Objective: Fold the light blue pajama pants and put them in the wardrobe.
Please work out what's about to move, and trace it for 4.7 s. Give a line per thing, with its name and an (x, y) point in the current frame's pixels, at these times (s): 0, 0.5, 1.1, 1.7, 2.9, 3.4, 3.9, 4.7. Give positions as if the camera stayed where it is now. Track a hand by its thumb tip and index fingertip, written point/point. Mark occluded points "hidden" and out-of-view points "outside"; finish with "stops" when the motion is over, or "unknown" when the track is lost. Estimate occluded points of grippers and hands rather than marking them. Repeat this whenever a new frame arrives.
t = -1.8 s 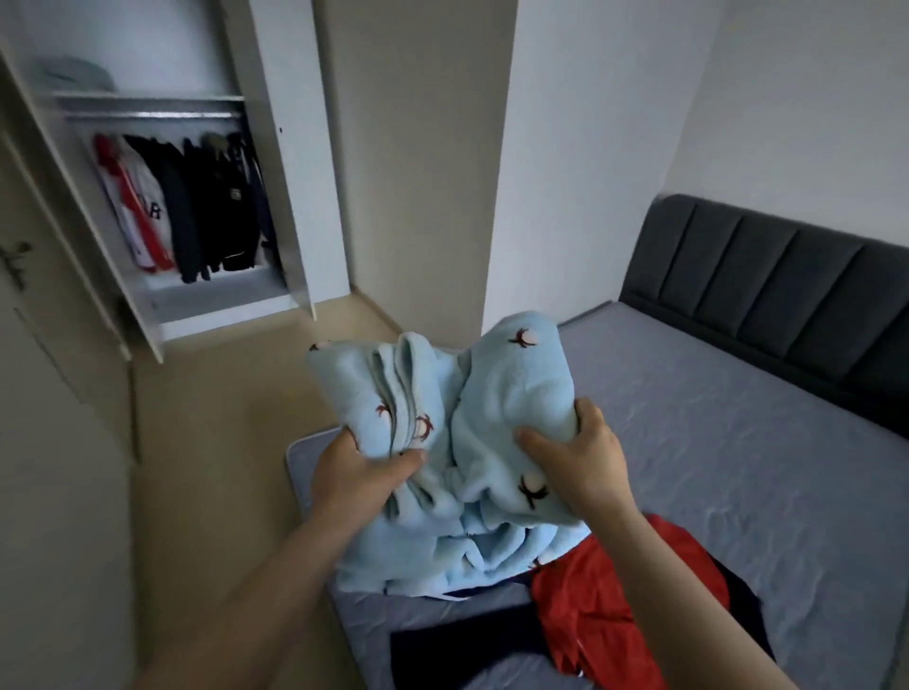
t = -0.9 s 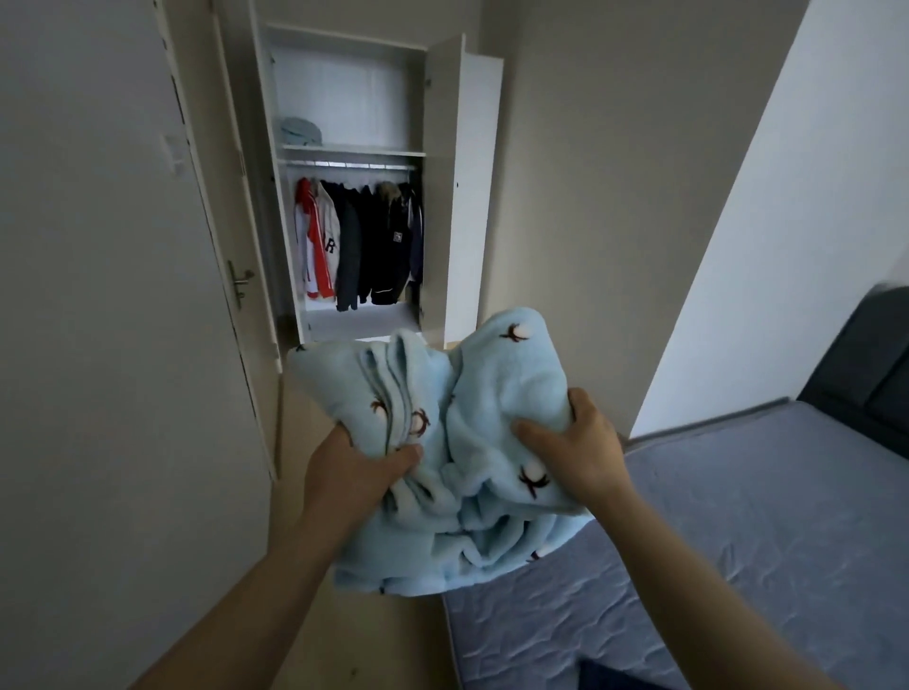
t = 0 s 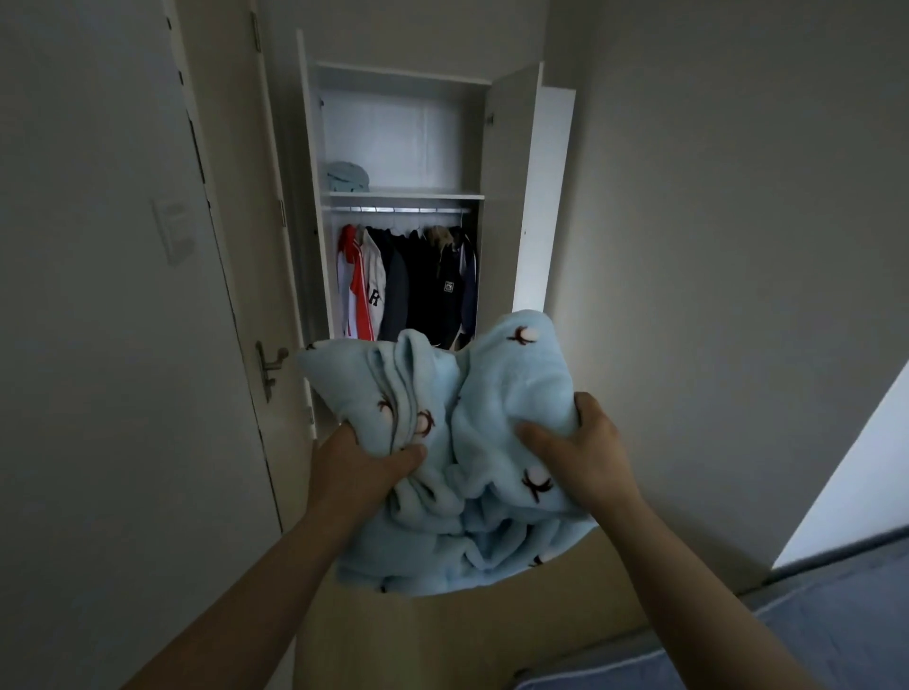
light blue pajama pants: (452, 455) (442, 338) (430, 274) (443, 238) (417, 181) (412, 169) (415, 176) (419, 176)
left hand: (422, 448)/(397, 416) (424, 337)/(409, 321) (419, 272)/(406, 266) (433, 238)/(421, 230) (408, 179)/(399, 170) (406, 164)/(395, 158) (409, 165)/(405, 164) (414, 177)/(410, 179)
right hand: (519, 421)/(550, 406) (486, 321)/(506, 316) (461, 265)/(476, 261) (465, 231)/(478, 227) (432, 173)/(439, 170) (426, 160)/(433, 158) (424, 169)/(428, 170) (433, 170)/(436, 180)

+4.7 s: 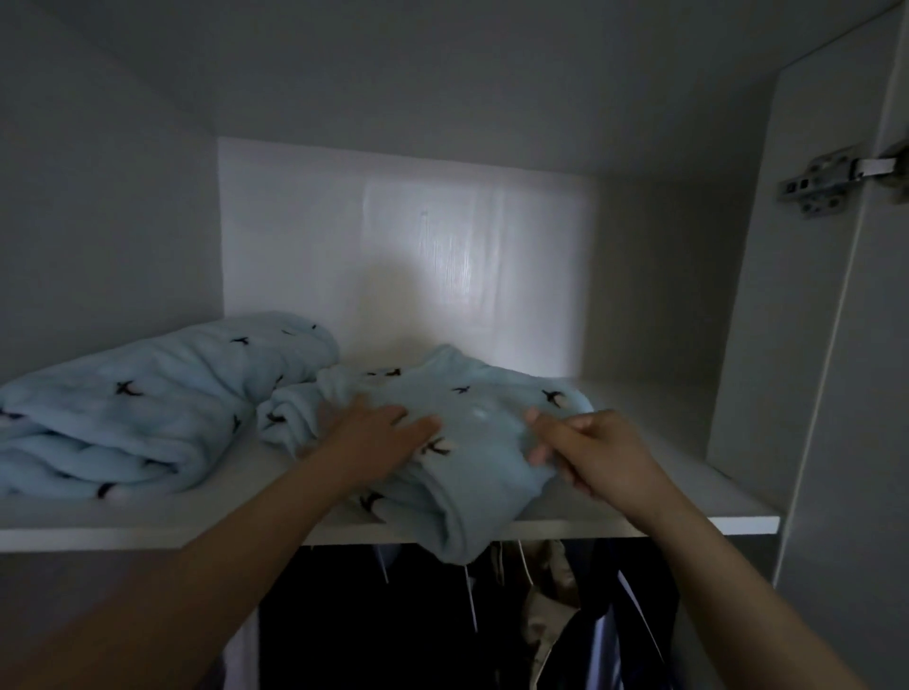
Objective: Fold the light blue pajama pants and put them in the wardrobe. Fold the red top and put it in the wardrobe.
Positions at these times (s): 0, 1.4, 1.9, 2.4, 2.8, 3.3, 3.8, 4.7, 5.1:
light blue pajama pants: (447, 434) (382, 439) (371, 395) (370, 378) (373, 375) (334, 375) (334, 375) hidden hidden
left hand: (428, 421)/(415, 413) (365, 432)/(359, 441) (355, 395)/(351, 393) (356, 377)/(343, 363) (353, 374)/(339, 367) (389, 409)/(389, 402) (701, 651)/(710, 622) unknown
right hand: (521, 416)/(537, 459) (405, 422)/(433, 388) (385, 388)/(416, 369) (384, 374)/(402, 359) (398, 372)/(410, 388) (438, 407)/(450, 382) (811, 687)/(817, 611) unknown

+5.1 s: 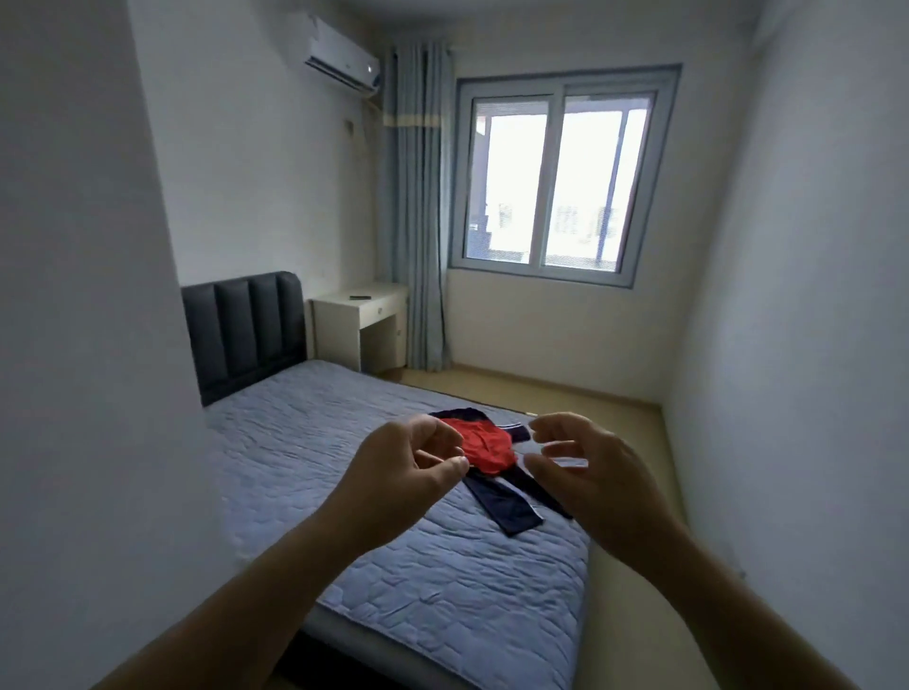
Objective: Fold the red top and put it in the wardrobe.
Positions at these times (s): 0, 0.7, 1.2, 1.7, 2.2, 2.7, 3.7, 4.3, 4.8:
left hand: (470, 459)/(467, 444) (705, 397)/(702, 392) (689, 356)/(688, 352) (701, 344)/(699, 342) (664, 340)/(664, 339) (637, 340)/(636, 338) (576, 357)/(575, 357) (559, 392)/(558, 390) (540, 434)/(537, 435)
right hand: (520, 458)/(522, 429) (743, 390)/(747, 372) (719, 355)/(722, 344) (723, 339)/(722, 332) (682, 331)/(680, 326) (649, 327)/(646, 325) (578, 343)/(574, 343) (553, 377)/(549, 380) (535, 421)/(530, 423)

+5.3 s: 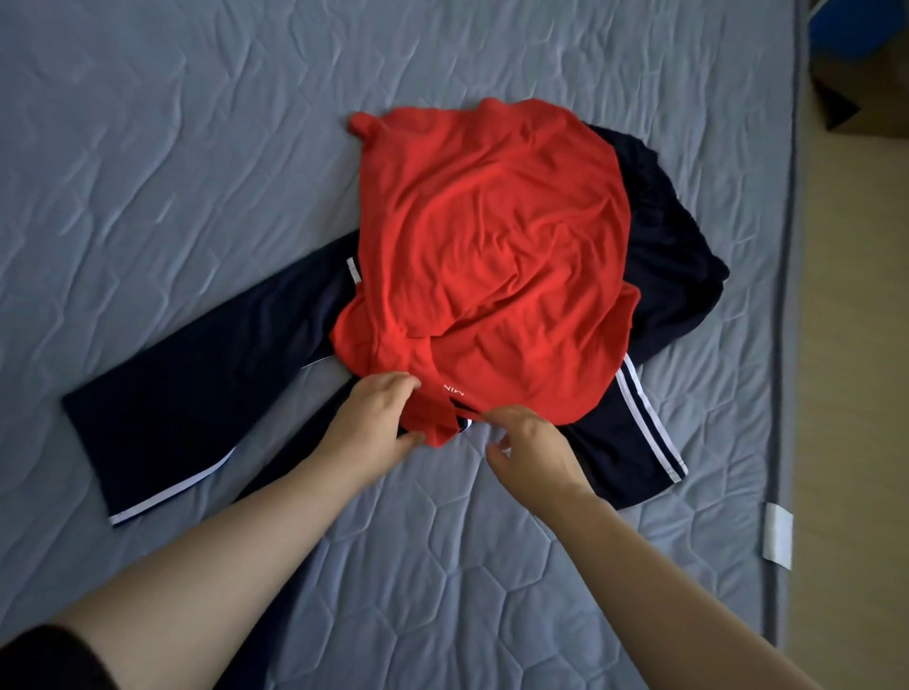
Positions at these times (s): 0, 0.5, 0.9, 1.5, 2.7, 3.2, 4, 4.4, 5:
red top: (490, 263) (490, 266) (490, 280) (650, 414) hidden hidden hidden hidden hidden
left hand: (422, 430)/(418, 378) (399, 405)/(408, 392) (346, 403)/(373, 396) unknown
right hand: (496, 444)/(478, 417) (488, 419)/(484, 417) (497, 476)/(499, 435) unknown

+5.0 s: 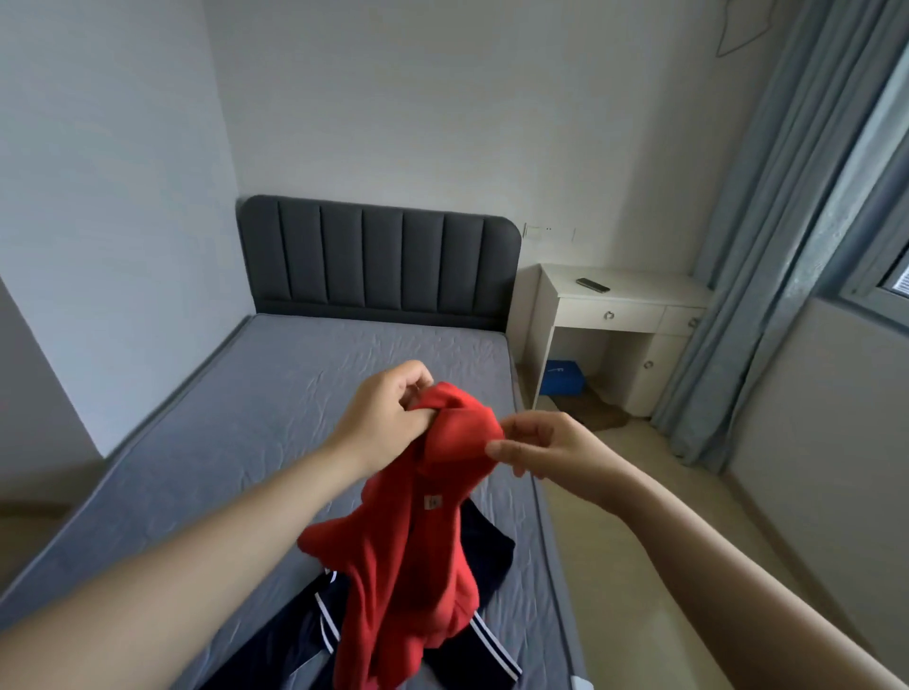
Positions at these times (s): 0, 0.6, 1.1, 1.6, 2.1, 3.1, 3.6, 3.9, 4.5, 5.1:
red top: (412, 534) (448, 545) (408, 567) (360, 561) (356, 528) (378, 546) (360, 530) (320, 526) (333, 509) (351, 519)
left hand: (432, 412)/(427, 409) (434, 458)/(435, 432) (450, 437)/(436, 442) (407, 433)/(413, 457) (338, 337)/(347, 364) (413, 455)/(383, 450) (369, 426)/(378, 419) (338, 415)/(349, 406) (317, 402)/(327, 407) (337, 411)/(341, 390)
right hand: (482, 447)/(479, 449) (492, 389)/(467, 383) (472, 423)/(468, 404) (427, 430)/(429, 400) (428, 503)/(422, 470) (391, 371)/(383, 380) (413, 406)/(397, 393) (384, 413)/(385, 421) (375, 432)/(380, 401) (401, 372)/(393, 381)

